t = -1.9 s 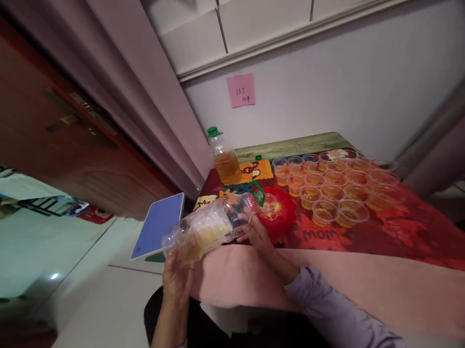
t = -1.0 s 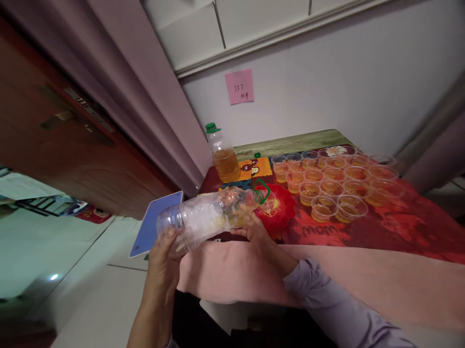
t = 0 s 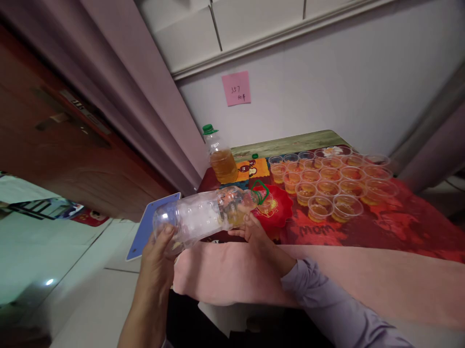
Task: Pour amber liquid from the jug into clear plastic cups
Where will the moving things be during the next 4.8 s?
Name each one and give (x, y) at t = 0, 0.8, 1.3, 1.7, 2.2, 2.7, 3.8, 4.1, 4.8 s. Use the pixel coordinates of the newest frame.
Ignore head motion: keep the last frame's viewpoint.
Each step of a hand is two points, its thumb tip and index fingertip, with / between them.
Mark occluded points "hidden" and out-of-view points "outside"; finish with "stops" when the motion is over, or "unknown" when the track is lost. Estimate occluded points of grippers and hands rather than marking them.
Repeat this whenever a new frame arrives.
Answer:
clear plastic jug with green handle, uncapped: (203, 217) (201, 216) (202, 215) (201, 213) (201, 214) (203, 214) (246, 184) (259, 182) (262, 175)
left hand: (174, 223)/(174, 223) (173, 224)/(175, 223) (175, 221)/(176, 221) (178, 219)/(177, 219) (173, 217)/(176, 215) (175, 227)/(177, 220) (221, 191)/(219, 190) (239, 184)/(228, 186) (245, 172)/(232, 173)
right hand: (242, 215)/(235, 212) (240, 215)/(235, 209) (242, 213)/(236, 212) (244, 213)/(236, 211) (244, 213)/(235, 211) (243, 212)/(238, 206) (219, 253)/(213, 248) (217, 252)/(211, 247) (214, 251)/(211, 247)

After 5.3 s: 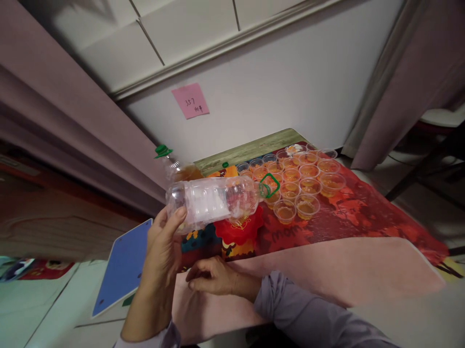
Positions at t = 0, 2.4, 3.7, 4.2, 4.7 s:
clear plastic jug with green handle, uncapped: (215, 201) (243, 195) (158, 237) (156, 249) (162, 249)
left hand: (189, 207)/(182, 207) (215, 199)/(197, 185) (163, 270)/(177, 254) (175, 273)/(169, 243) unknown
right hand: (186, 289)/(183, 285) (186, 287)/(186, 282) (178, 259)/(196, 231) (191, 254)/(192, 230) (197, 262)/(200, 236)

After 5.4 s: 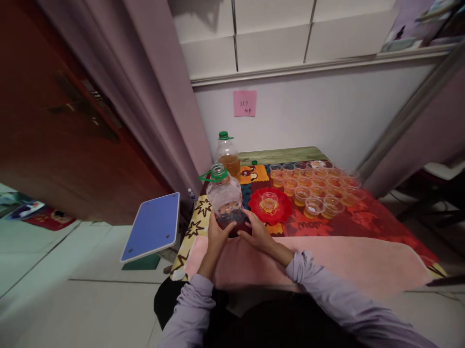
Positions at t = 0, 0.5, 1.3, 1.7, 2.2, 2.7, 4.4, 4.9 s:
clear plastic cup: (269, 203) (269, 203) (269, 203) (269, 203) (269, 203) (269, 203) (270, 198) (278, 197)
left hand: (234, 222)/(219, 208) (226, 222)/(215, 216) (273, 233)/(272, 227) (267, 227)/(266, 221) (288, 201)/(284, 164) (289, 209)/(292, 173) unknown
right hand: (238, 233)/(239, 209) (244, 236)/(243, 221) (266, 206)/(269, 189) (270, 205)/(277, 184) (312, 200)/(329, 170) (327, 201)/(346, 173) (266, 203)/(274, 191) (271, 201)/(278, 193)

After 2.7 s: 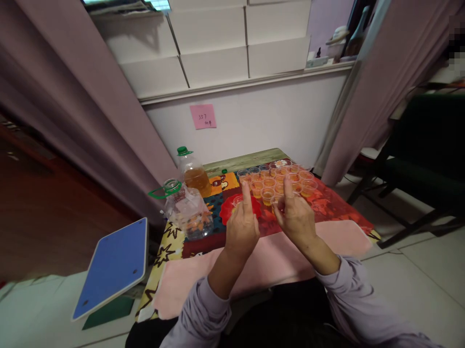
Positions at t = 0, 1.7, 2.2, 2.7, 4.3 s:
clear plastic cup: (238, 205) (241, 206) (245, 204) (272, 224) (270, 225)
right hand: (279, 202)/(284, 176) (238, 212)/(244, 199) (240, 210)/(246, 201) (266, 228)/(272, 219) (266, 231)/(272, 218)

